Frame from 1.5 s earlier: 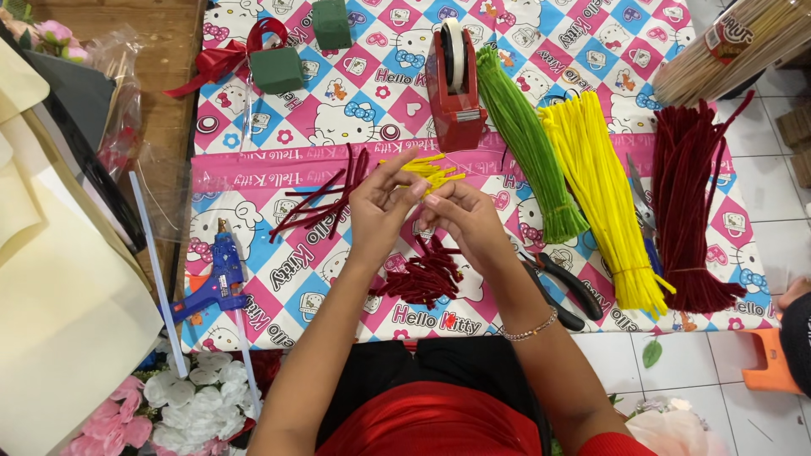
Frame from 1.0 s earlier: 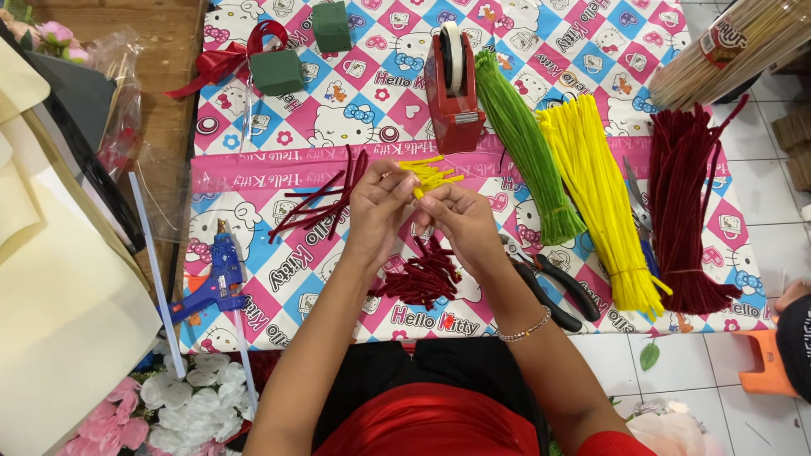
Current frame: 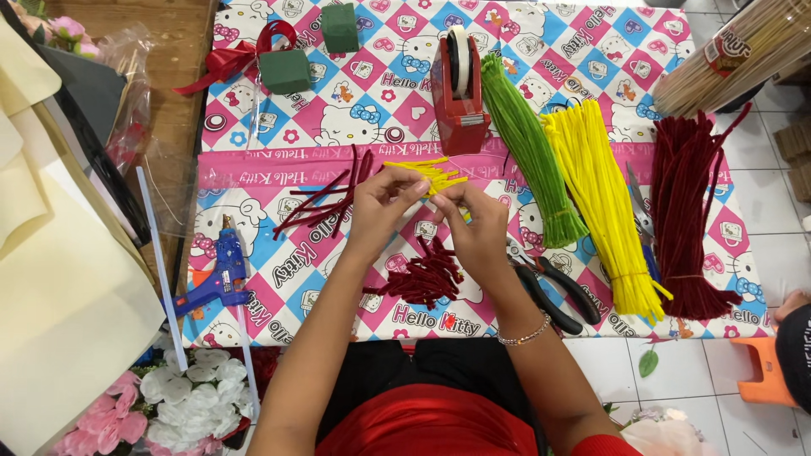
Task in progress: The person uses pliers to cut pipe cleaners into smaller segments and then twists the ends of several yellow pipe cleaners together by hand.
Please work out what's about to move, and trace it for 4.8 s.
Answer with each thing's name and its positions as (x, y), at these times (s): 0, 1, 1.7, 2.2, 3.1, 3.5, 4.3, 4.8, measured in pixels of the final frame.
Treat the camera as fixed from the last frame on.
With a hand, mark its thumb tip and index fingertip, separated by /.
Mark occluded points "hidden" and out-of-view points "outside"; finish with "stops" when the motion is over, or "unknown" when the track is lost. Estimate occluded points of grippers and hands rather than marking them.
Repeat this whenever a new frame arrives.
short yellow pipe cleaner: (428, 193) (469, 208) (463, 217) (463, 217) hidden hidden hidden hidden
short yellow pipe cleaner: hidden hidden (407, 184) (450, 176) (417, 215) (403, 228) (433, 187) (425, 198)
left hand: (430, 185)/(425, 177) (405, 187)/(409, 188) (398, 180)/(396, 177) (434, 187)/(432, 182) (420, 183)/(425, 169) (370, 157)/(383, 141) (435, 191)/(431, 177) (411, 176)/(414, 176)
right hand: (434, 196)/(433, 206) (478, 197)/(471, 188) (472, 185)/(460, 173) (454, 176)/(453, 168) (413, 206)/(415, 198) (412, 212)/(416, 201) (434, 192)/(425, 190) (423, 206)/(414, 189)

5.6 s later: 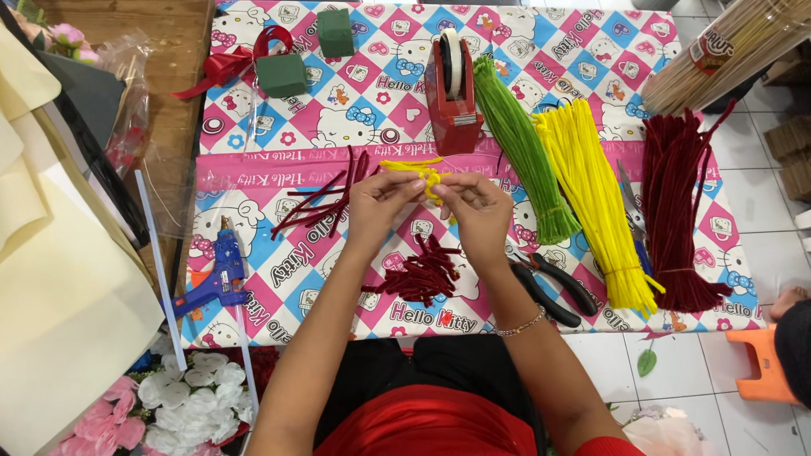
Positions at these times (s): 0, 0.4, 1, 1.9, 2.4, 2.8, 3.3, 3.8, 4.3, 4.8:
short yellow pipe cleaner: (431, 186) (426, 193) (415, 189) (417, 191) (415, 188) (412, 192) (420, 188) (456, 198) (456, 200) hidden
left hand: (425, 184)/(423, 172) (428, 187)/(423, 175) (412, 173)/(412, 170) (415, 175)/(411, 182) (411, 175)/(404, 182) (408, 174)/(403, 185) (416, 173)/(410, 178) (410, 193)/(412, 186) (408, 185)/(413, 183) (408, 171)/(402, 169)
right hand: (436, 188)/(444, 179) (428, 189)/(435, 180) (424, 192)/(412, 192) (414, 194)/(421, 187) (422, 196)/(424, 194) (409, 201)/(416, 194) (425, 192)/(429, 196) (462, 200)/(463, 196) (465, 209)/(464, 204) (455, 181)/(457, 162)

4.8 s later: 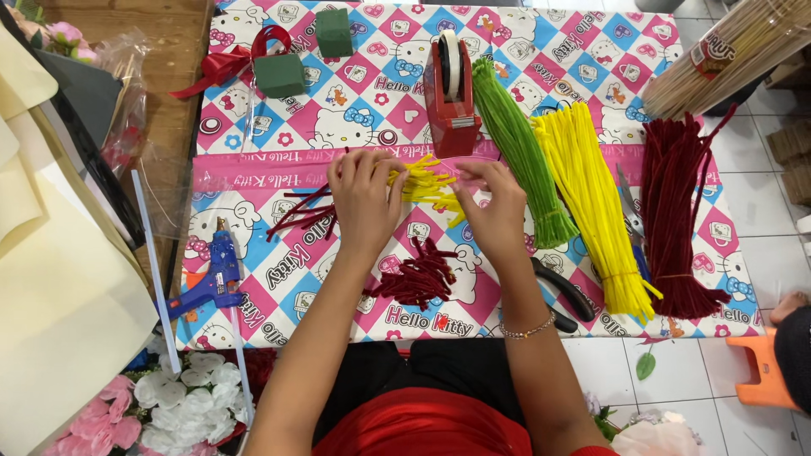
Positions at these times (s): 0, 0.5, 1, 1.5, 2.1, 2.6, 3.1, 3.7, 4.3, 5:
short yellow pipe cleaner: (405, 182) (441, 181) (427, 192) (408, 205) (422, 190) (424, 200) (424, 205) (419, 195) (422, 190) (426, 192)
left hand: (405, 174)/(400, 173) (416, 182)/(409, 167) (405, 176)/(418, 170) (408, 182)/(415, 173) (419, 187)/(422, 176) (423, 195)/(421, 179) (430, 198)/(428, 182) (415, 183)/(414, 177) (415, 183)/(412, 177) (425, 185)/(420, 180)
right hand: (453, 185)/(454, 166) (446, 184)/(441, 177) (424, 196)/(420, 183) (401, 217)/(405, 209) (426, 197)/(428, 201) (427, 194)/(425, 201) (425, 197)/(426, 204) (409, 206)/(425, 186) (426, 194)/(428, 192) (425, 192)/(427, 187)

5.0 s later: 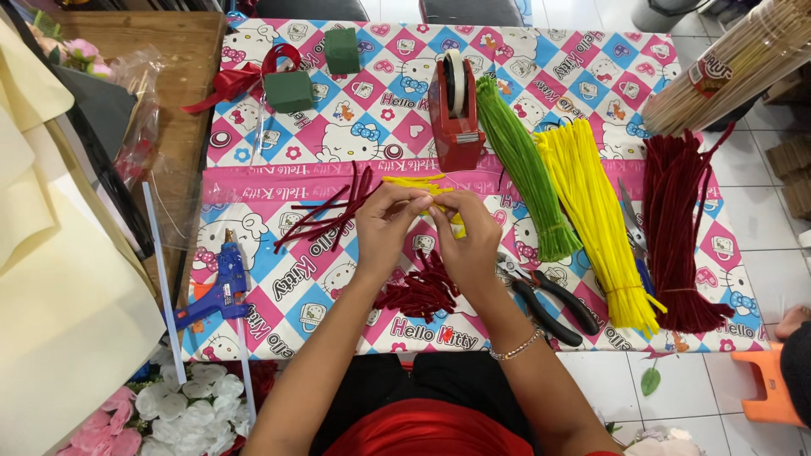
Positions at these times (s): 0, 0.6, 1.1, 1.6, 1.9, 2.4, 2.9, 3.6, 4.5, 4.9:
short yellow pipe cleaner: (432, 205) (425, 206) (429, 205) (459, 200) (461, 213) hidden hidden hidden hidden hidden
short yellow pipe cleaner: hidden hidden hidden hidden hidden hidden (415, 204) (434, 198) (436, 196) (421, 218)
left hand: (431, 198)/(427, 193) (421, 196)/(419, 191) (418, 194)/(417, 192) (400, 189)/(396, 182) (410, 218)/(417, 212) (409, 214)/(411, 211) (412, 200)/(412, 200) (430, 208)/(418, 195) (415, 192)/(420, 182) (407, 192)/(411, 185)
right hand: (431, 205)/(434, 200) (430, 205)/(436, 205) (437, 204)/(437, 206) (471, 202)/(470, 198) (474, 217)/(470, 211) (467, 205)/(455, 196) (453, 207)/(447, 195) (439, 206)/(444, 177) (440, 199)/(436, 190) (415, 218)/(415, 210)

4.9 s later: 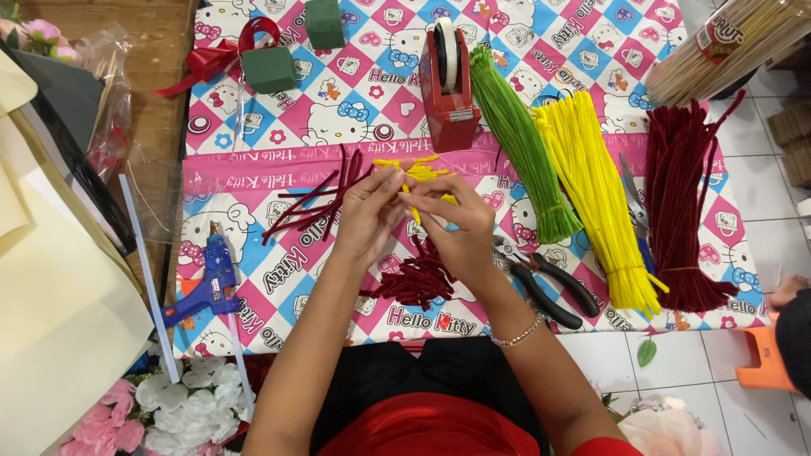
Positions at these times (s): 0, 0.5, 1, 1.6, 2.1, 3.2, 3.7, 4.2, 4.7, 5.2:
short yellow pipe cleaner: (412, 204) (423, 195) (429, 194) (421, 199) (424, 195) (416, 191) (427, 187) (444, 185) (456, 197) hidden
short yellow pipe cleaner: hidden hidden hidden hidden hidden hidden hidden hidden (394, 187) (432, 193)
left hand: (397, 176)/(401, 169) (413, 186)/(412, 174) (429, 198)/(422, 185) (421, 189)/(412, 170) (418, 189)/(417, 179) (404, 187)/(411, 187) (424, 192)/(431, 184) (411, 184)/(404, 174) (395, 203)/(394, 201) (434, 204)/(428, 181)
right hand: (406, 205)/(404, 197) (418, 201)/(416, 203) (431, 193)/(435, 177) (422, 199)/(423, 182) (422, 201)/(431, 187) (424, 199)/(419, 206) (430, 197)/(430, 207) (441, 187)/(450, 184) (459, 205)/(457, 189) (434, 197)/(432, 180)

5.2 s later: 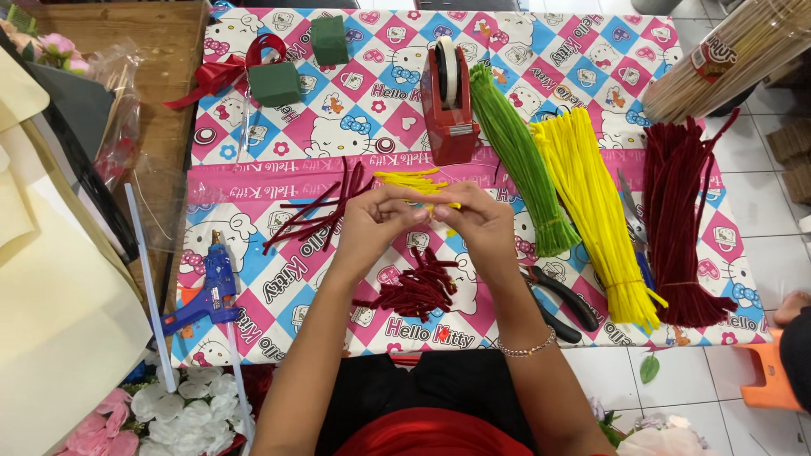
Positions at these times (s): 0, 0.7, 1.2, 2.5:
short yellow pipe cleaner: (432, 205) (410, 226) (404, 218) (423, 215)
left hand: (434, 216)/(428, 193) (409, 203)/(407, 192) (403, 197)/(407, 193) (425, 206)/(418, 197)
right hand: (434, 209)/(432, 192) (411, 225)/(402, 223) (407, 226)/(398, 221) (425, 212)/(429, 199)

